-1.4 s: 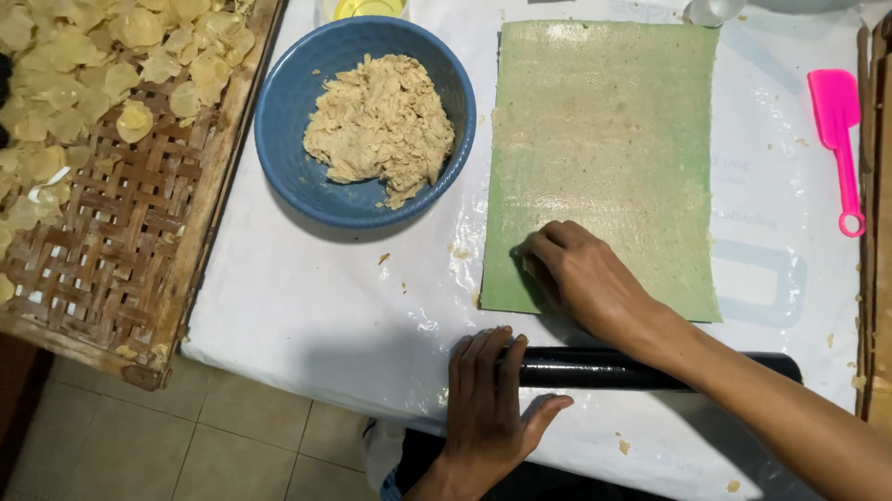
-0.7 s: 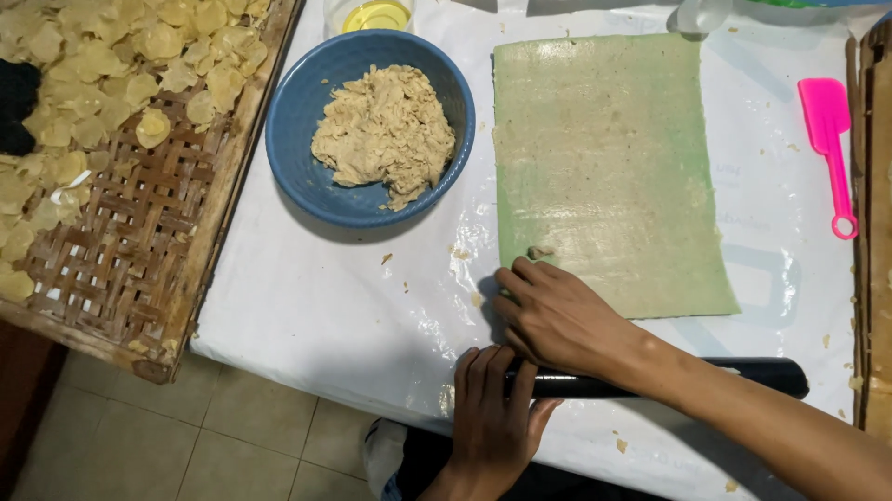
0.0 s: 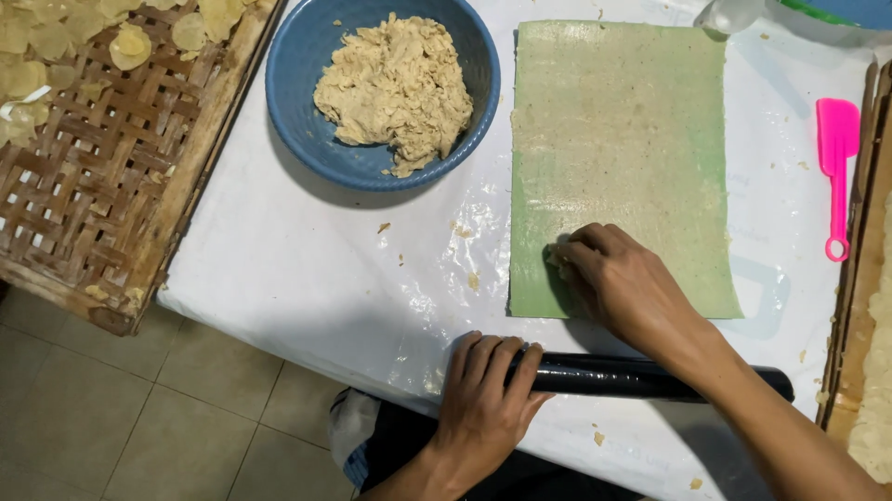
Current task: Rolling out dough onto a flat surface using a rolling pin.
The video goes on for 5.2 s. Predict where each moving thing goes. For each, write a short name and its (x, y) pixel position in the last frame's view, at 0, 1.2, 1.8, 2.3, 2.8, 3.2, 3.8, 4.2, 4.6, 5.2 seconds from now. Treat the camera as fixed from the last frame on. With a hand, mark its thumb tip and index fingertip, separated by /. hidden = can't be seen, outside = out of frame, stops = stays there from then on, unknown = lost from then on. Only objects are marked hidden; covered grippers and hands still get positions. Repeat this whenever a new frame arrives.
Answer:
black rolling pin: (630, 377) (634, 386) (590, 276) (579, 258) (582, 281) (586, 322) (594, 223) (596, 257) (602, 260) (607, 276)
left hand: (548, 394)/(539, 349) (565, 386)/(581, 355) (533, 286)/(540, 243) (561, 260)/(535, 195) (556, 313)/(528, 238) (532, 364)/(526, 319) (549, 226)/(530, 187) (561, 284)/(542, 219) (576, 309)/(545, 227) (558, 252)/(521, 194)
right hand: (570, 277)/(558, 250) (576, 295)/(557, 267) (602, 253)/(611, 241) (593, 206)/(601, 163) (595, 267)/(626, 203) (607, 359)/(620, 295) (600, 164)/(621, 131) (605, 241)/(628, 188) (605, 249)/(632, 192) (599, 242)/(624, 180)

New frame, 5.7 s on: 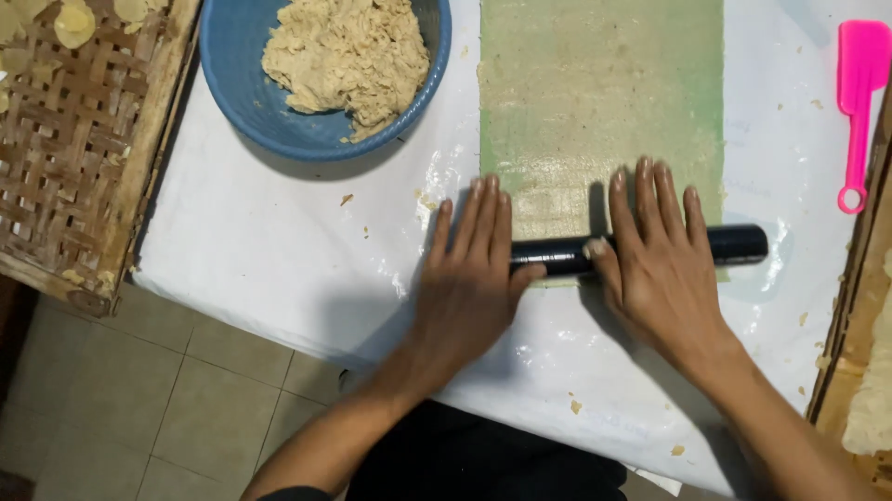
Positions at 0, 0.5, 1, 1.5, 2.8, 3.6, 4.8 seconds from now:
black rolling pin: (599, 255) (604, 283) (600, 334) (605, 343) (601, 346) (608, 351) (612, 346)
left hand: (544, 267)/(502, 196) (545, 329)/(516, 262) (519, 364)/(510, 327) (523, 371)/(519, 334) (526, 374)/(523, 335) (525, 378)/(523, 337) (543, 378)/(537, 336)
right hand: (592, 242)/(622, 172) (608, 312)/(639, 242) (639, 323)/(638, 295) (614, 312)/(583, 287) (397, 49)/(413, 72) (423, 53)/(429, 54) (580, 283)/(554, 258)

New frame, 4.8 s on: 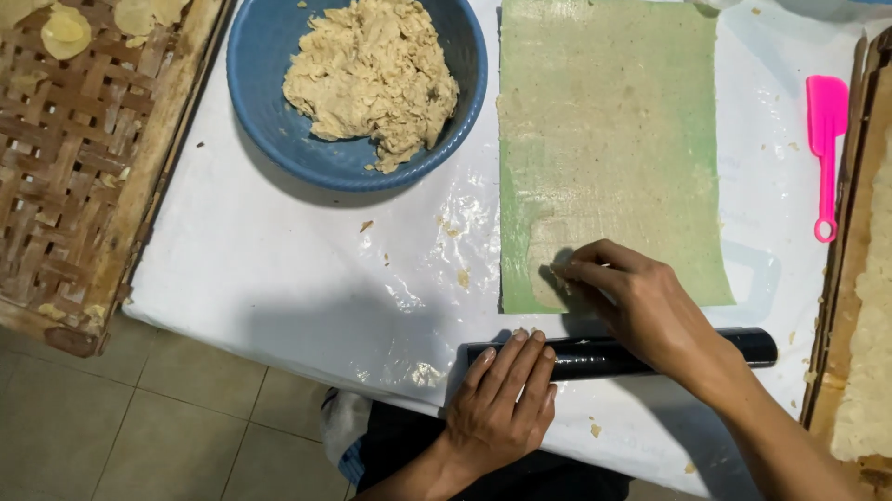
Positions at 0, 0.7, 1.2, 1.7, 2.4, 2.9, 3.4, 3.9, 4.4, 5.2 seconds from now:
black rolling pin: (619, 356) (633, 365) (612, 291) (603, 274) (603, 361) (599, 385) (596, 375) stops
small pinch of dough: (555, 276) (565, 294) (561, 295) (558, 296) hidden hidden hidden hidden hidden hidden
left hand: (551, 389)/(548, 348) (566, 384)/(566, 344) (565, 296)/(552, 263) (574, 312)/(542, 228) (523, 376)/(497, 321) (522, 396)/(499, 355) (520, 396)/(498, 351) (516, 386)/(533, 347) (522, 393)/(527, 350) (521, 378)/(529, 341)
right hand: (587, 297)/(562, 273) (587, 331)/(564, 287) (622, 260)/(621, 240) (604, 246)/(619, 190) (620, 399)/(631, 350) (576, 406)/(547, 353) (529, 315)/(512, 286) (567, 325)/(536, 280) (537, 290)/(541, 277) (566, 317)/(535, 275)

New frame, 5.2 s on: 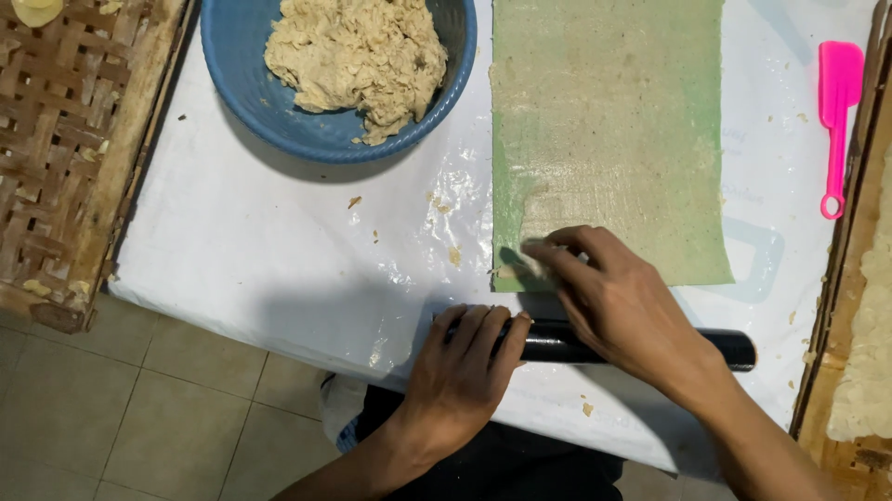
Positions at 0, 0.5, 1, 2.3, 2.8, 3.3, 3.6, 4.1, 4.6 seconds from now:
black rolling pin: (595, 344) (568, 254) (562, 316) (575, 331) (588, 336) (602, 341) (623, 347) (605, 385) (583, 375)
left hand: (516, 351)/(524, 313) (513, 277)/(482, 205) (524, 410)/(492, 331) (500, 361)/(486, 335) unknown
right hand: (562, 288)/(531, 245) (555, 216)/(561, 152) (553, 359)/(576, 289) (381, 45)/(399, 38) (438, 74)/(455, 66) (426, 130)/(427, 112) (442, 113)/(443, 103) (431, 154)/(385, 34) (506, 287)/(497, 264)

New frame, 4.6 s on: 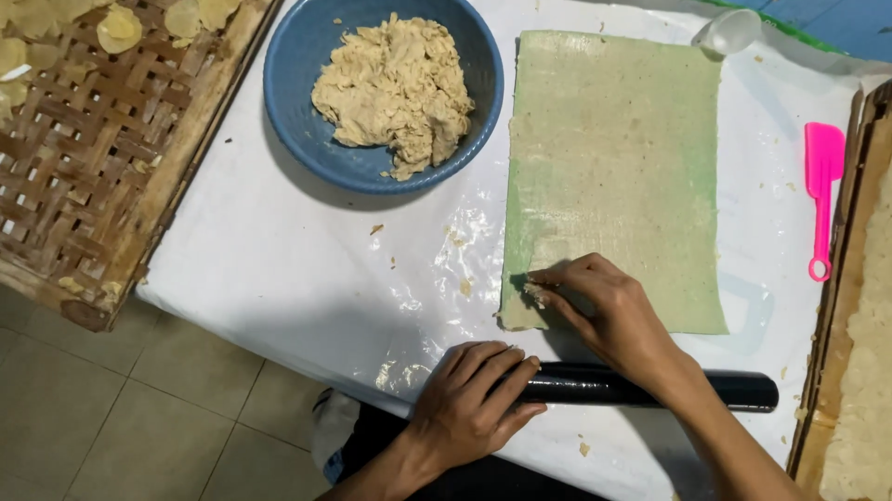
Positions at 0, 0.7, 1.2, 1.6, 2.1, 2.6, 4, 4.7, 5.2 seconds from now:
black rolling pin: (619, 385) (618, 389) (575, 296) (574, 277) (566, 240) (570, 255) (578, 370) (570, 301) (576, 243)
small lump of dough: (535, 294) (516, 307) (515, 323) (515, 323) hidden hidden hidden hidden hidden
left hand: (541, 403)/(536, 359) (530, 394)/(550, 364) (502, 311)/(513, 273) (519, 288)/(493, 230) (502, 267)/(490, 213) (509, 296)/(491, 247) (510, 417)/(489, 374) (501, 329)/(488, 284) (539, 257)/(493, 187)
right hand: (545, 302)/(537, 281) (553, 313)/(533, 272) (581, 289)/(584, 262) (577, 246)/(580, 196) (598, 154)/(620, 112) (599, 245)/(606, 207) (602, 415)/(617, 377) (573, 323)/(578, 280) (570, 214)/(582, 162)

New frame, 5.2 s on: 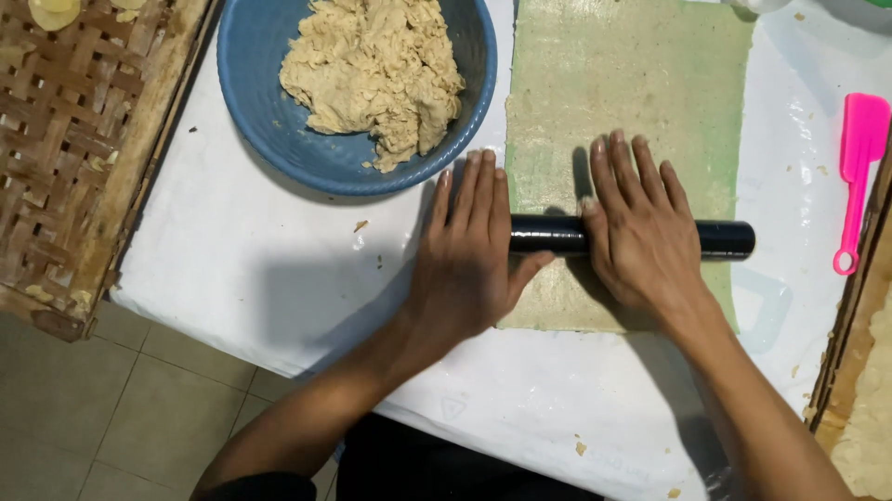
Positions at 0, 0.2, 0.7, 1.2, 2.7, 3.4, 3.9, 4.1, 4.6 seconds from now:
black rolling pin: (592, 237) (593, 242) (590, 223) (588, 184) (613, 216) (624, 324) (620, 403) stops
left hand: (551, 251)/(502, 173) (554, 269)/(504, 183) (546, 241)/(499, 164) (455, 208)/(497, 152) (496, 275)/(490, 227) (554, 387)/(523, 299) (522, 414)/(514, 378) (521, 417)/(510, 382) (528, 421)/(513, 384)
right hand: (588, 202)/(603, 143) (582, 213)/(606, 150) (581, 168)/(599, 109) (634, 31)/outside (640, 106)/(646, 54) (635, 317)/(670, 252) (724, 429)/(740, 396) (736, 381)/(733, 360) (681, 366)/(664, 345)

